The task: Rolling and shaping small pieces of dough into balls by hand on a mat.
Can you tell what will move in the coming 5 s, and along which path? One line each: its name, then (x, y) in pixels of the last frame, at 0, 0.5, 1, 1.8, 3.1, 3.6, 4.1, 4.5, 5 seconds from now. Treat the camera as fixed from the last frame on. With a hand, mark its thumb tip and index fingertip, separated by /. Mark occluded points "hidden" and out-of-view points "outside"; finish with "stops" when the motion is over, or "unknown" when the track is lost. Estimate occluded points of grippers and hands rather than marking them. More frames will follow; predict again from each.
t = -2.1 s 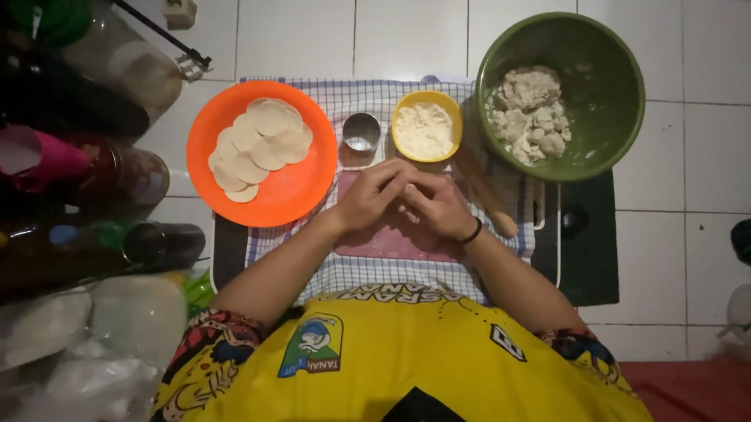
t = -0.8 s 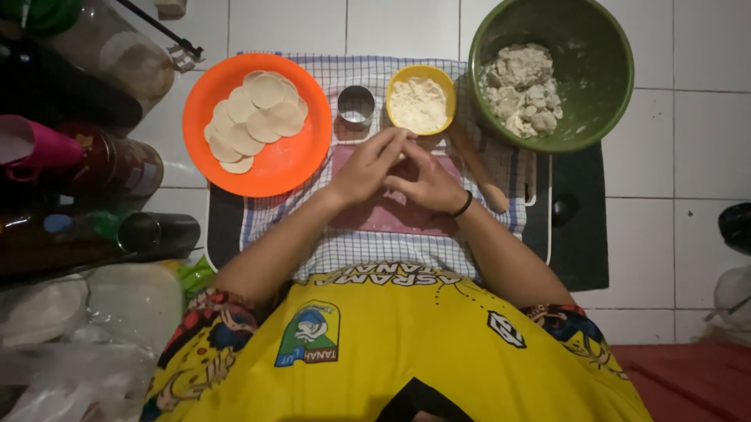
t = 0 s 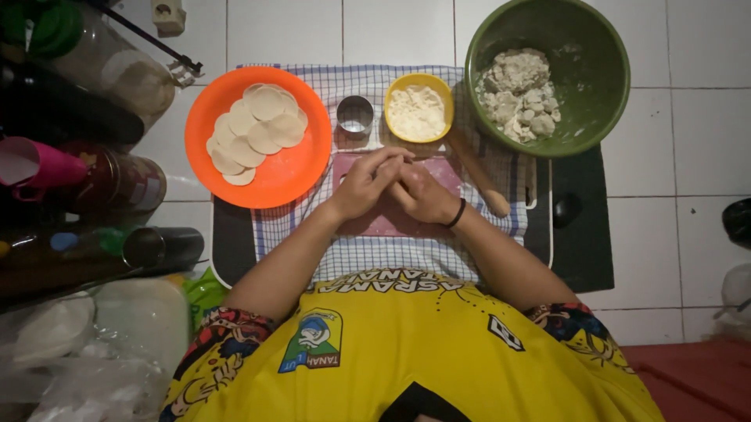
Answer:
left hand: (399, 164)/(413, 156) (388, 160)/(415, 155) (388, 157)/(413, 153) (381, 147)/(410, 151) stops
right hand: (387, 182)/(387, 186) (384, 185)/(381, 185) (382, 188)/(378, 177) (380, 200)/(378, 179) (388, 185)/(383, 160) (396, 172)/(381, 164) (390, 189)/(389, 167) (385, 193)/(377, 179) (386, 185)/(379, 184)

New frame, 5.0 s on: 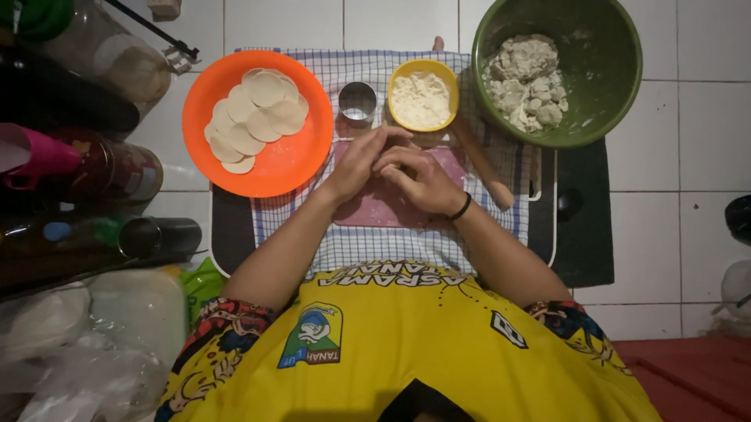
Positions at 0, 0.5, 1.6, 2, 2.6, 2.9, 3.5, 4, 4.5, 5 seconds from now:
right hand: (385, 172)/(379, 171) (379, 180)/(378, 146) (379, 185)/(375, 162) (382, 186)/(376, 160) (385, 172)/(376, 171) (385, 173)/(374, 162) (386, 185)/(387, 169) (386, 172)/(375, 167) (381, 185)/(373, 162) (386, 175)/(376, 178)

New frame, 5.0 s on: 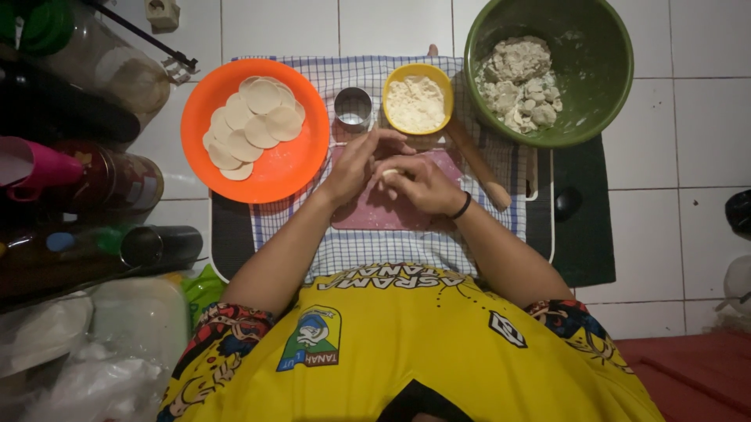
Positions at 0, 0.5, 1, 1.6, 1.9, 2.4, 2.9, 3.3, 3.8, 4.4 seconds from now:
right hand: (385, 178)/(375, 181) (392, 169)/(374, 153) (379, 195)/(378, 172) (380, 178)/(372, 172) (387, 168)/(378, 170) (380, 187)/(374, 160) (381, 178)/(377, 184) (384, 177)/(370, 159) (386, 178)/(375, 162) (388, 171)/(375, 167)

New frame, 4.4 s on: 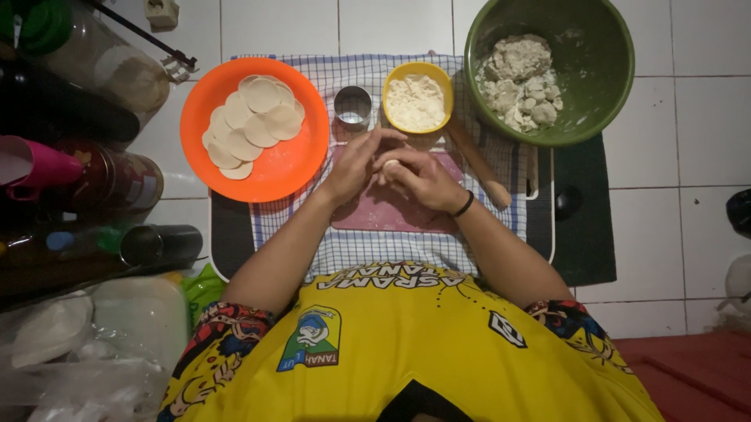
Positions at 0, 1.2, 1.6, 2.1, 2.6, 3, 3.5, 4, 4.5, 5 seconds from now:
right hand: (389, 170)/(376, 166) (392, 170)/(375, 167) (388, 182)/(377, 176) (381, 188)/(371, 162) (386, 177)/(373, 152) (392, 165)/(379, 169) (388, 176)/(375, 157) (383, 169)/(373, 167) (381, 180)/(372, 165) (388, 174)/(372, 155)

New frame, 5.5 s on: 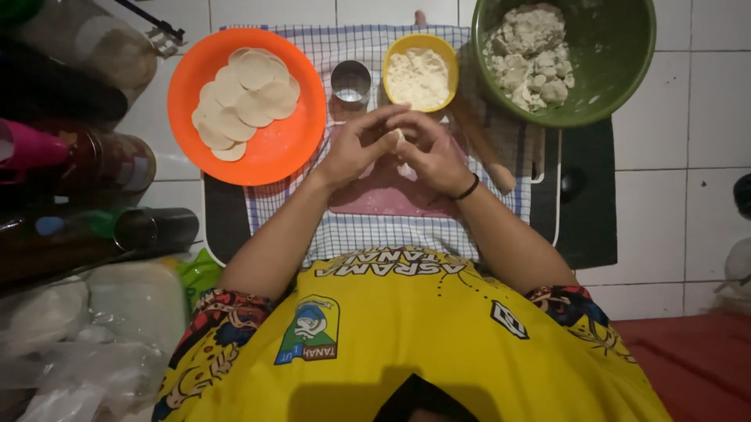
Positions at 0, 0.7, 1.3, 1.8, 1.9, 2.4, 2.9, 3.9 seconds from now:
small piece of pale dough: (395, 138) (395, 142) (397, 136) (395, 138) (397, 134) (392, 119) (391, 118) (381, 115)
left hand: (400, 137)/(407, 108) (399, 138)/(405, 133) (393, 132)/(413, 120) (402, 155)/(407, 130) (403, 153)/(407, 123) (396, 136)/(403, 106) (386, 115)/(390, 116) (380, 119)/(383, 115)
right hand: (397, 147)/(390, 127) (382, 151)/(387, 115) (403, 141)/(393, 158) (392, 134)/(399, 158) (395, 133)/(398, 157) (389, 130)/(396, 146) (387, 117)/(394, 143) (374, 135)/(379, 138)

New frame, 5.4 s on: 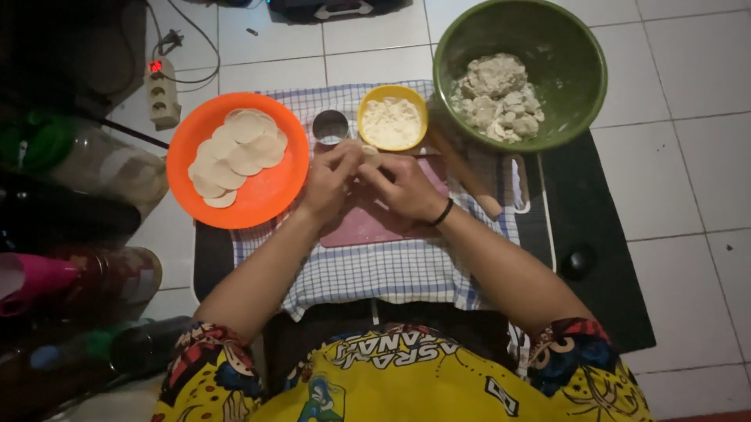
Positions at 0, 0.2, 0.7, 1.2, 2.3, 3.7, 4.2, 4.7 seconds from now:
small piece of pale dough: (368, 151) (361, 162) (362, 166) (357, 159) (365, 172) (361, 167) (358, 170) (364, 164)
left hand: (361, 153)/(368, 170) (366, 156)/(374, 153) (361, 160)/(367, 159) (359, 157)/(363, 151) (362, 158)/(370, 167) (354, 155)/(355, 170) (362, 161)/(365, 167) (355, 159)/(359, 170)
right hand: (359, 170)/(372, 184) (357, 175)/(372, 191) (359, 169)/(369, 188) (352, 171)/(361, 186) (357, 173)/(375, 194) (350, 184)/(362, 184) (354, 182)/(367, 192) (358, 176)/(370, 190)

